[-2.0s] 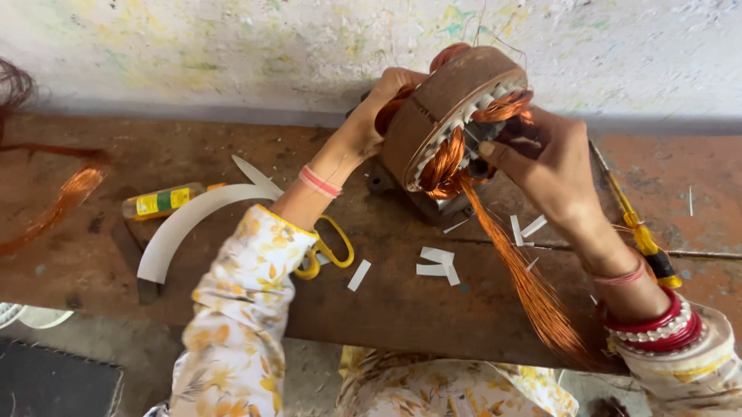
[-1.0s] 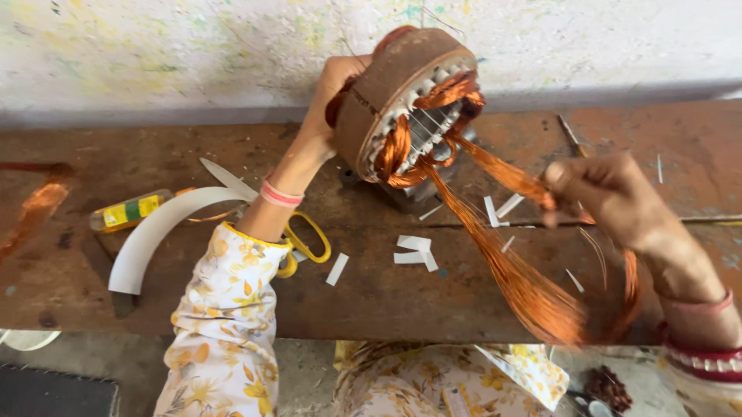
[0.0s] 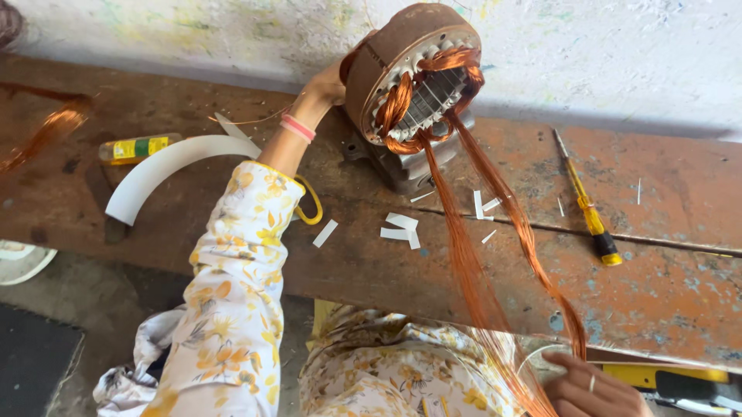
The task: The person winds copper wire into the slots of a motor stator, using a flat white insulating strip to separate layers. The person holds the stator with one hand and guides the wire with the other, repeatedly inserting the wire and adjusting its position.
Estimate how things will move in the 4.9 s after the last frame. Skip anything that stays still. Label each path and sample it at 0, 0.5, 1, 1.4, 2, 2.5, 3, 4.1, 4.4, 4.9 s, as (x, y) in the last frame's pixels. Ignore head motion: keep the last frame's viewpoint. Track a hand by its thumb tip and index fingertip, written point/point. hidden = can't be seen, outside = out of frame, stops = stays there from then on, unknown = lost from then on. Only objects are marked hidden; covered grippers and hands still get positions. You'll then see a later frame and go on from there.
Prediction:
round motor stator with copper windings: (413, 76) (410, 77) (410, 72) (409, 73) (413, 74) (430, 74) (435, 84) (427, 89) stops
long looped copper wire coil: (510, 272) (533, 274) (514, 284) (533, 283) (512, 270) (495, 273) (488, 249) (478, 247) stops
left hand: (383, 97)/(396, 26) (400, 93)/outside (401, 91)/(414, 23) (392, 60)/outside (404, 69)/(416, 11) (396, 90)/(402, 38) (402, 92)/(401, 67) (411, 78)/(413, 54) (408, 101)/(412, 58) (403, 87)/(413, 74)
right hand: (564, 403)/(575, 402) (594, 402)/(601, 400) (599, 416)/(599, 408) outside/(599, 409) (592, 413)/(577, 392) (453, 147)/(446, 111) (453, 136)/(444, 124) (451, 139)/(458, 146) (460, 141)/(462, 134) (462, 143)/(465, 131)

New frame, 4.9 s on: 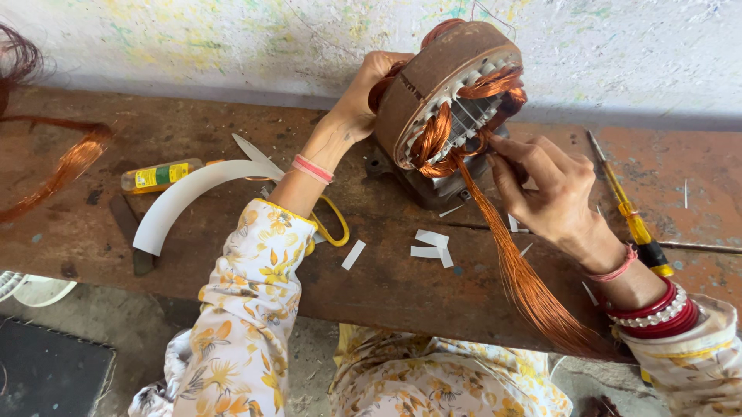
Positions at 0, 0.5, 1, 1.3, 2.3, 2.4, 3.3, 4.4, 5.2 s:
left hand: (427, 97)/(437, 82) (416, 107)/(426, 93) (427, 120)/(432, 101) (430, 112)/(432, 95) (416, 127)/(415, 86) (416, 130)/(417, 84) (428, 86)/(432, 77) (429, 112)/(430, 88) (402, 76)/(410, 74)
right hand: (494, 153)/(498, 141) (492, 159)/(496, 143) (493, 163)/(495, 148) (493, 164)/(500, 147) (487, 164)/(484, 161) (483, 157)/(488, 168) (487, 156)/(486, 141) (491, 159)/(496, 156) (490, 160)/(494, 157)

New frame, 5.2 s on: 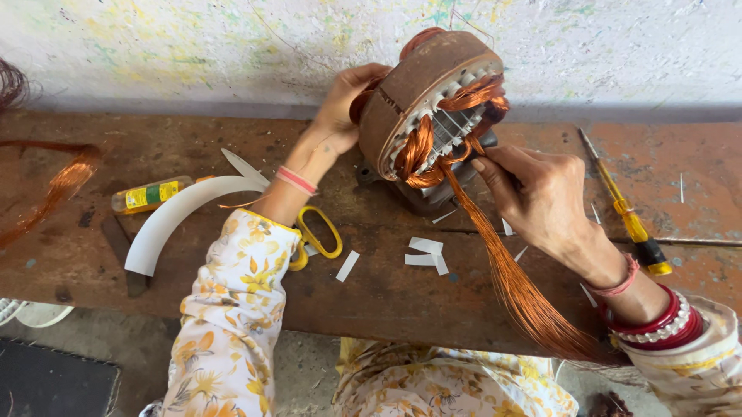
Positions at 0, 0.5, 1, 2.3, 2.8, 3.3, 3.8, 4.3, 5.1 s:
left hand: (389, 82)/(397, 79) (357, 58)/(362, 63) (411, 98)/(392, 104) (428, 120)/(438, 85) (411, 119)/(411, 73) (385, 83)/(398, 76) (406, 79)/(406, 59) (418, 92)/(406, 108) (411, 123)/(411, 108)
right hand: (482, 163)/(485, 160) (478, 164)/(484, 159) (481, 164)/(485, 161) (490, 172)/(503, 180) (461, 162)/(464, 110) (463, 155)/(466, 121) (459, 161)/(463, 113) stops

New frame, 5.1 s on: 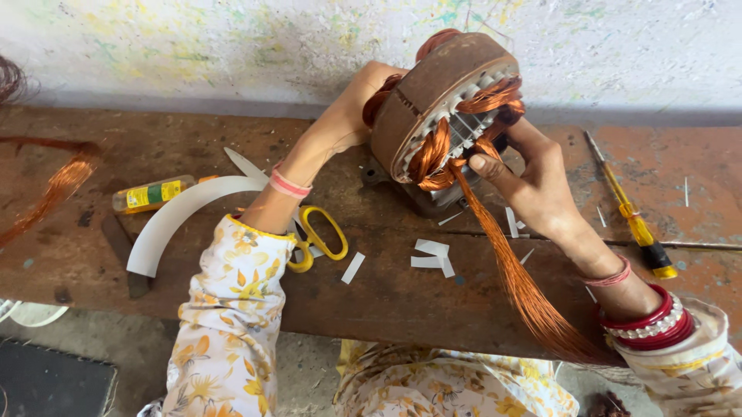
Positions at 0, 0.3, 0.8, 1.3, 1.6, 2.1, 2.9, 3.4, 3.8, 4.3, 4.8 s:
round motor stator with copper windings: (445, 109) (443, 110) (445, 110) (440, 103) (436, 99) (441, 102) (444, 99) (434, 104) (430, 103) (431, 106) (434, 108)
left hand: (417, 123)/(417, 109) (426, 106)/(434, 94) (427, 93)/(433, 89) (470, 240)/(477, 227) (467, 195)/(460, 172) (453, 207)/(465, 178) (452, 216)/(455, 207) (361, 224)/(368, 227) (357, 116)/(368, 119) (396, 109)/(397, 119) (407, 116)/(407, 118)
right hand: (470, 161)/(474, 113) (471, 168)/(485, 118) (491, 168)/(565, 131) (489, 164)/(475, 142) (496, 155)/(467, 142) (492, 146)/(466, 137) (487, 151)/(480, 136) (490, 154)/(500, 150) (461, 173)/(452, 146) (450, 177)/(444, 123) (458, 172)/(438, 137)

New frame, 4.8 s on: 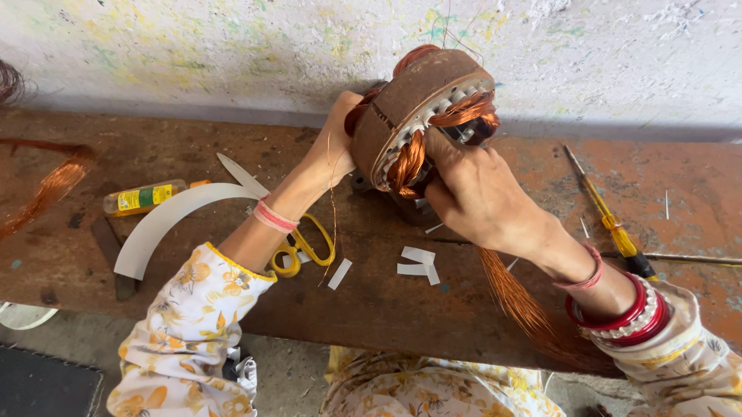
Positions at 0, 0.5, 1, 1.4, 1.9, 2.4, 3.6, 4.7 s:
left hand: (397, 126)/(396, 129) (402, 123)/(402, 127) (414, 102)/(405, 113) (416, 122)/(428, 107) (425, 102)/(423, 72) (404, 85)/(418, 50) (425, 119)/(438, 74) (415, 105)/(424, 70)
right hand: (444, 182)/(425, 148) (453, 183)/(438, 175) (466, 172)/(484, 161) (477, 176)/(484, 169) (476, 180)/(478, 172) (475, 181)/(478, 173) (476, 180)/(480, 174) (496, 179)/(498, 166)

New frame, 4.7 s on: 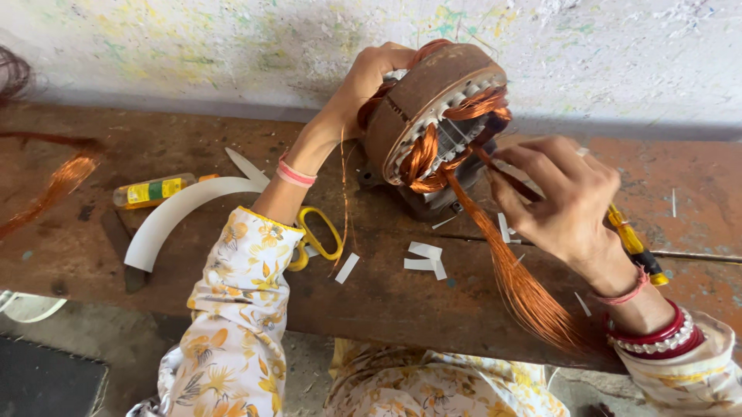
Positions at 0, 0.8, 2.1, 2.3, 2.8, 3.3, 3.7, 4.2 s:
left hand: (423, 102)/(433, 67) (410, 124)/(411, 85) (427, 125)/(429, 113) (427, 131)/(426, 119) (418, 136)/(434, 100) (409, 141)/(413, 92) (416, 142)/(429, 112) (427, 133)/(440, 103)
right hand: (504, 175)/(507, 163) (468, 168)/(483, 154) (498, 168)/(481, 145) (498, 171)/(481, 148) (495, 171)/(478, 142) (498, 170)/(474, 147) (506, 171)/(479, 162) (495, 165)/(507, 151)

